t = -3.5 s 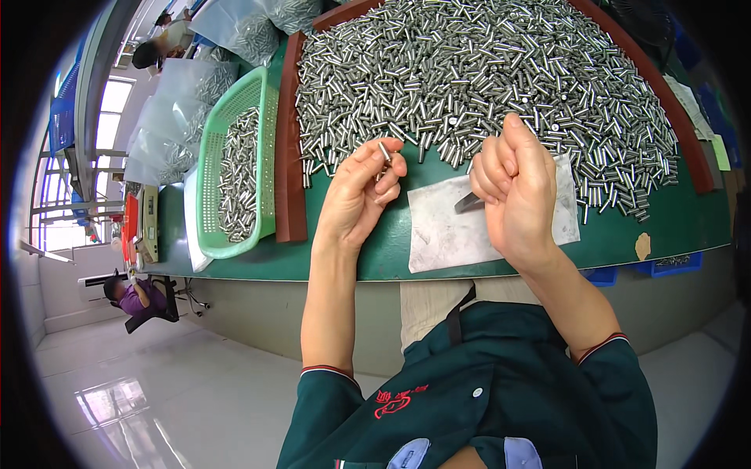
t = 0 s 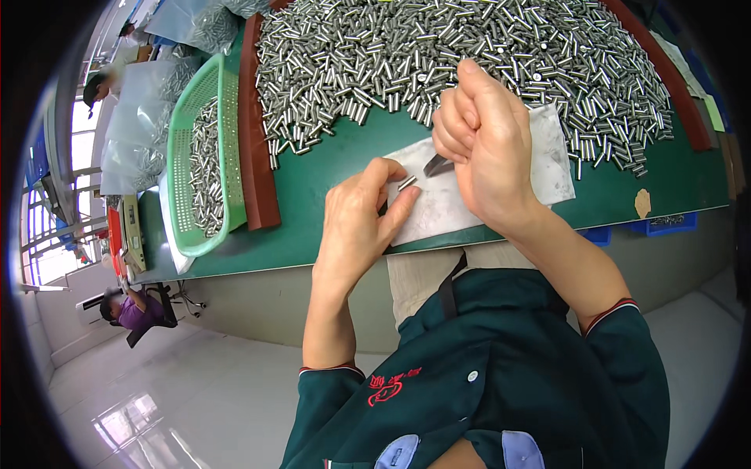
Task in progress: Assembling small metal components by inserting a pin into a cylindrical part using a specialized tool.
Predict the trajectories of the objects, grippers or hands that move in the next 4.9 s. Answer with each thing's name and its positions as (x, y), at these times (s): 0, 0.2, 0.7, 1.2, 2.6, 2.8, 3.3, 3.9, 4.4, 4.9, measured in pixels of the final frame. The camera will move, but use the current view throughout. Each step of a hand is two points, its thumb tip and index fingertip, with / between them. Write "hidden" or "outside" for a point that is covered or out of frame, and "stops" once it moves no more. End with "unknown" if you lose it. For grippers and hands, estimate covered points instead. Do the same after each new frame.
dark pointed metal hand tool: (439, 165) (433, 169) (429, 173) (425, 173) (464, 72) (463, 76) (462, 84) (461, 93) (449, 83) (464, 89)
small steel cylindrical pin: hidden hidden hidden hidden (368, 119) (374, 118) (372, 126) (345, 110) hidden hidden
left hand: (411, 192)/(394, 182) (404, 189)/(393, 189) (403, 187)/(394, 189) (404, 188)/(394, 190) (368, 126)/(356, 122) (369, 124)/(363, 121) (368, 128)/(368, 126) (331, 113)/(345, 113) (372, 123)/(370, 119) (370, 120)/(365, 115)
right hand: (468, 65)/(480, 122) (458, 70)/(470, 125) (449, 74)/(464, 130) (448, 76)/(460, 138) outside/(517, 55) outside/(503, 57) (482, 4)/(494, 62) stops

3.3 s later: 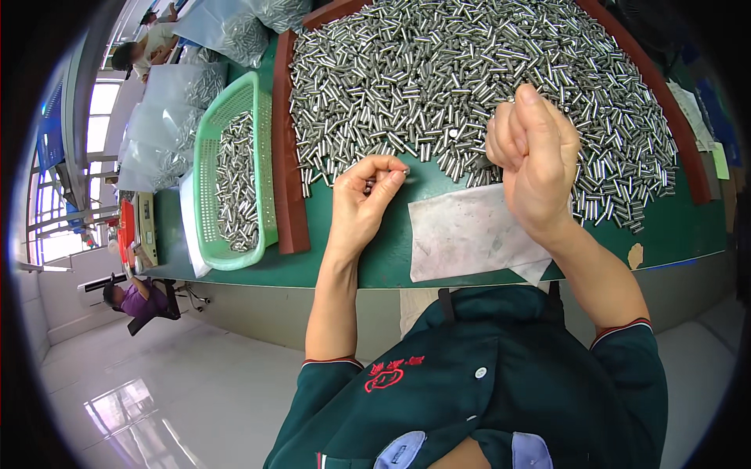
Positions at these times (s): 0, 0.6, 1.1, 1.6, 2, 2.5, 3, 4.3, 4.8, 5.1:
dark pointed metal hand tool: (493, 167) (490, 172) (481, 158) (494, 169) (494, 166) (491, 148) (492, 160) hidden (503, 150) (499, 149)
small steel cylindrical pin: (404, 172) (383, 160) hidden hidden hidden hidden hidden hidden hidden hidden
small steel cylindrical pin: hidden hidden hidden (425, 165) (424, 164) (386, 156) hidden hidden hidden hidden
small steel cylindrical pin: hidden hidden hidden hidden hidden hidden hidden (436, 168) (414, 172) (404, 173)
left hand: (400, 175)/(400, 172) (370, 162)/(382, 162) (404, 169)/(402, 165) (402, 165)/(397, 159) (417, 169)/(409, 167) (373, 155)/(388, 154) (188, 176)/(188, 162) (431, 175)/(428, 167) (408, 172)/(409, 163) (402, 179)/(397, 171)
right hand: (523, 92)/(522, 148) (518, 89)/(525, 144) (520, 86)/(524, 140) (521, 88)/(524, 140) (525, 83)/(525, 138) (538, 77)/(539, 134) (555, 86)/(553, 141) unknown

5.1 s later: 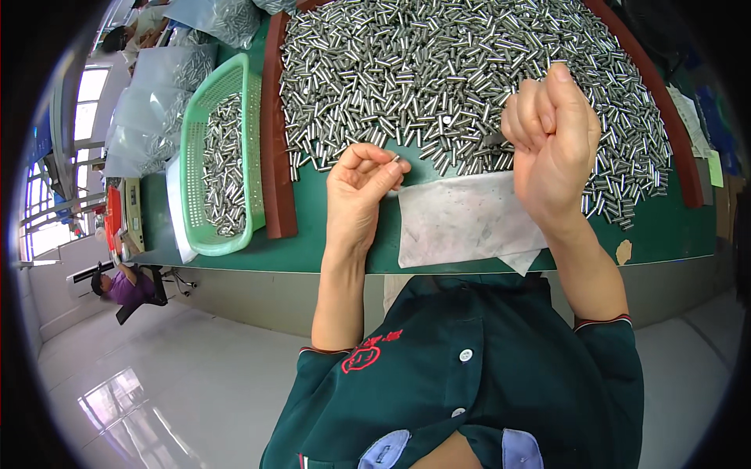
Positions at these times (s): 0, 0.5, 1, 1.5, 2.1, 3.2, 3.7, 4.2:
dark pointed metal hand tool: (494, 141) (493, 141) (492, 141) (479, 156) (443, 206) (434, 208) (463, 177) (475, 165)
small steel cylindrical pin: (394, 159) (397, 160) (402, 160) (411, 183) (433, 210) (431, 210) (418, 208) (400, 193)
left hand: (392, 165)/(386, 156) (397, 162)/(404, 153) (400, 167)/(402, 157) (406, 190)/(406, 178) (420, 216)/(419, 213) (421, 215)/(420, 212) (410, 210)/(413, 207) (397, 200)/(402, 186)
right hand: (556, 70)/(552, 129) (553, 71)/(550, 129) (551, 69)/(547, 128) (533, 81)/(533, 141) (458, 129)/(470, 176) (440, 151)/(451, 194) (512, 97)/(517, 152) (532, 83)/(530, 140)

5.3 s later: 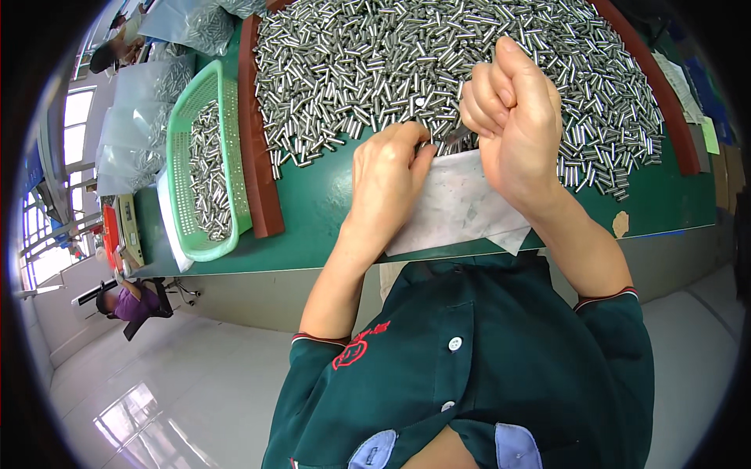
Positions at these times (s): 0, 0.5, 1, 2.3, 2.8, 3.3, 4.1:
small steel cylindrical pin: hidden hidden (386, 156) (354, 159) hidden hidden hidden
small steel cylindrical pin: hidden hidden hidden hidden (387, 137) (363, 139) hidden
left hand: (424, 151)/(419, 141) (397, 153)/(388, 146) (374, 163)/(376, 153) (346, 144)/(362, 138) (377, 146)/(370, 142) (356, 143)/(365, 130) (403, 146)/(394, 139)

